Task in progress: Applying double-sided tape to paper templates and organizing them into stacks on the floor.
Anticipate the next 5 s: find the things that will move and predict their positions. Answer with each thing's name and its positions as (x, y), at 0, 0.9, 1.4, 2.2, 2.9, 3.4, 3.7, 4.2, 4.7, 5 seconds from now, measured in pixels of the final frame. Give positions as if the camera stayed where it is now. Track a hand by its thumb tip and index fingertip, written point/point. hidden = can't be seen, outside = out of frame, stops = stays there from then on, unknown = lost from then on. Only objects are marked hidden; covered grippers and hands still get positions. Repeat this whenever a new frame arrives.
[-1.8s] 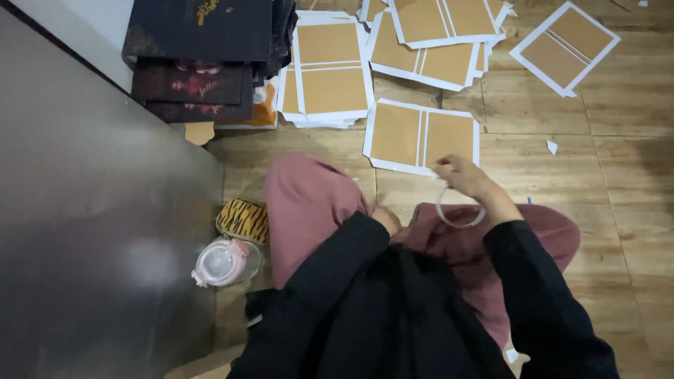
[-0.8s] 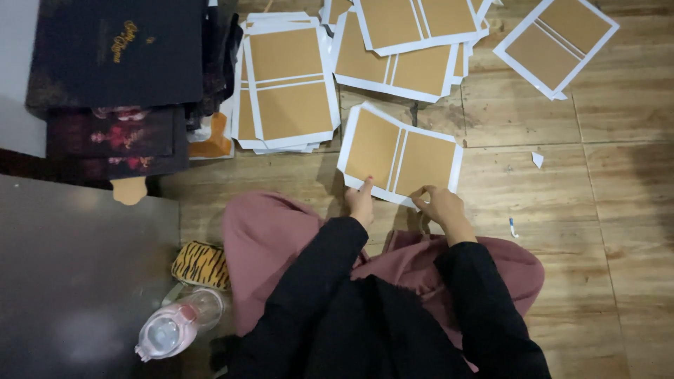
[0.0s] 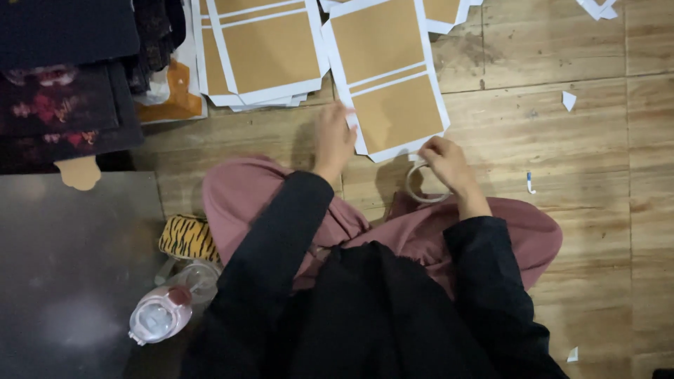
roll of double-sided tape: (429, 181) (395, 180) (396, 181) (393, 188) (467, 158) (463, 161) (461, 161) stops
left hand: (357, 128)/(354, 113) (364, 152)/(365, 148) (364, 158)/(364, 148) (368, 152)/(368, 146) (363, 153)/(368, 147) (361, 154)/(367, 147) (362, 153)/(367, 146) (361, 153)/(367, 146) (361, 155)/(366, 146) (362, 147)/(366, 140)
right hand: (423, 153)/(422, 152) (379, 160)/(381, 155) (381, 161)/(381, 156) (384, 163)/(383, 156) (441, 147)/(446, 142) (443, 146)/(444, 144) (440, 145)/(443, 142) stops

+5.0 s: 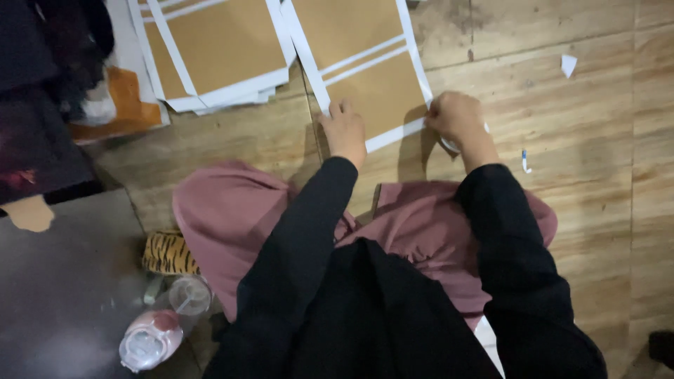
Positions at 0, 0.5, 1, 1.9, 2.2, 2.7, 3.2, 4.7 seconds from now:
roll of double-sided tape: (451, 143) (434, 138) (420, 148) (417, 157) (420, 159) (426, 165) (427, 171) (370, 180)
brown paper template with white border: (363, 60) (363, 60) (363, 60) (363, 52) (365, 54) (431, 80) (385, 128) (383, 104)
left hand: (345, 133)/(350, 125) (401, 130)/(399, 121) (403, 130)/(399, 115) (332, 93)/(306, 78) (350, 113)/(335, 100) (383, 88)/(387, 57) (338, 126)/(337, 98) (334, 154)/(330, 150)
right hand: (430, 119)/(435, 119) (423, 103)/(430, 108) (428, 110)/(434, 115) (397, 115)/(424, 96) (395, 117)/(424, 96) (411, 142)/(422, 138) (409, 151)/(417, 141) (351, 166)/(352, 160)

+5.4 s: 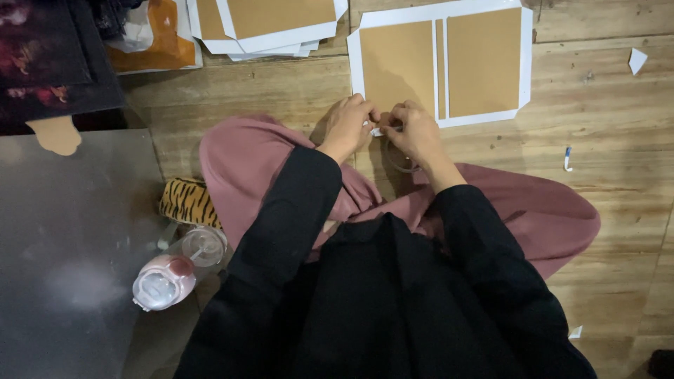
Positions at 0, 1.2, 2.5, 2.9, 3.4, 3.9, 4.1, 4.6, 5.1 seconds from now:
roll of double-sided tape: (401, 155) (399, 155) (533, 137) (536, 140) (529, 139) (528, 142) stops
right hand: (386, 132)/(391, 126) (385, 133)/(391, 130) (513, 125)/(519, 120) (516, 125)/(519, 121) (514, 122)/(518, 119) stops

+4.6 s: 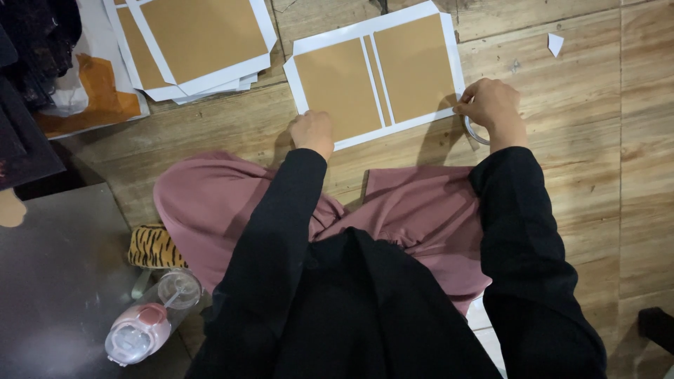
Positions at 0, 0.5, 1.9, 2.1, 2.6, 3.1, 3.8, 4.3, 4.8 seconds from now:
roll of double-sided tape: (477, 128) (475, 128) (472, 125) (470, 123) (472, 127) (453, 133) (466, 143) (454, 150) (466, 133)
brown paper template with white border: (375, 80) (375, 80) (375, 80) (375, 80) (375, 80) (375, 80) (375, 80) (379, 74) (374, 51)
left hand: (315, 137)/(321, 132) (314, 137)/(320, 133) (345, 178)/(341, 156) (348, 176)/(340, 153) (428, 117)/(428, 108) (419, 112)/(440, 92) (368, 152)/(348, 129) (338, 122)/(327, 126) (299, 47)/(294, 33)
right hand: (462, 109)/(465, 107) (461, 108)/(463, 106) (463, 101)/(467, 101) (461, 98)/(467, 99) (461, 103)/(466, 102) (469, 97)/(473, 106) (472, 76)/(496, 95) (430, 108)/(455, 105) (461, 127)/(461, 109)

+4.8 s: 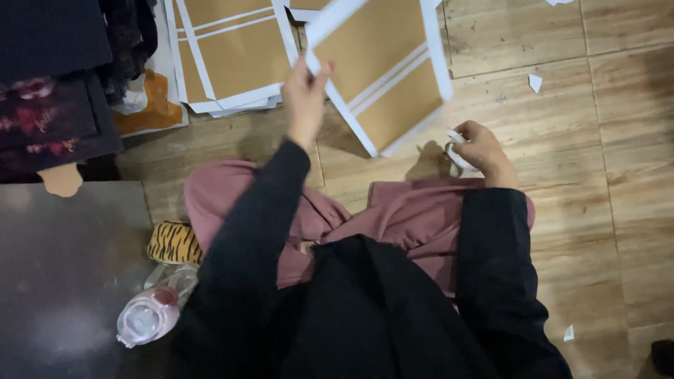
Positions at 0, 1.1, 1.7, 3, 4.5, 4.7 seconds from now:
roll of double-sided tape: (461, 154) (419, 165) (390, 174) (387, 176) (450, 158) (448, 153)
brown paper template with white border: (381, 76) (364, 80) stops
left hand: (325, 70)/(323, 61) (375, 160)/(374, 146) (352, 158)/(353, 151) (357, 161)/(355, 151) (349, 153)/(356, 149) (349, 154)/(355, 149)
right hand: (456, 148)/(456, 135) (409, 150)/(410, 149) (370, 158)/(373, 153) (370, 158)/(372, 156) (421, 144)/(427, 141) (422, 143)/(427, 140)

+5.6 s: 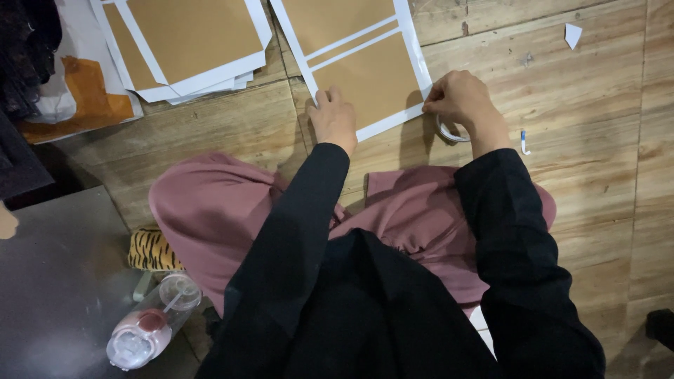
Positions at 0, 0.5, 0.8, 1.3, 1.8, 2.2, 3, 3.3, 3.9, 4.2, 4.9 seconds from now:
roll of double-sided tape: (453, 126) (451, 129) (449, 129) (448, 129) (446, 131) (430, 139) (417, 152) (418, 153) (434, 147) (438, 147) (421, 112)
brown paper template with white border: (353, 44) (353, 44) (353, 44) (353, 44) (353, 44) (353, 44) (353, 42) (360, 37) outside outside outside
left hand: (340, 124)/(341, 118) (340, 124)/(340, 118) (336, 132)/(342, 124) (336, 131)/(342, 122) (376, 137)/(395, 109) (399, 118)/(398, 112) (326, 76)/(293, 51) (314, 36)/(293, 24) outside outside outside
right hand: (431, 109)/(433, 104) (431, 110)/(432, 105) (427, 109)/(431, 107) (426, 109)/(431, 107) (423, 107)/(429, 106) (428, 101)/(430, 106) (406, 88)/(434, 94) (402, 97)/(430, 99) (434, 82)/(450, 102) (433, 81)/(449, 121) (406, 57)/(423, 53)

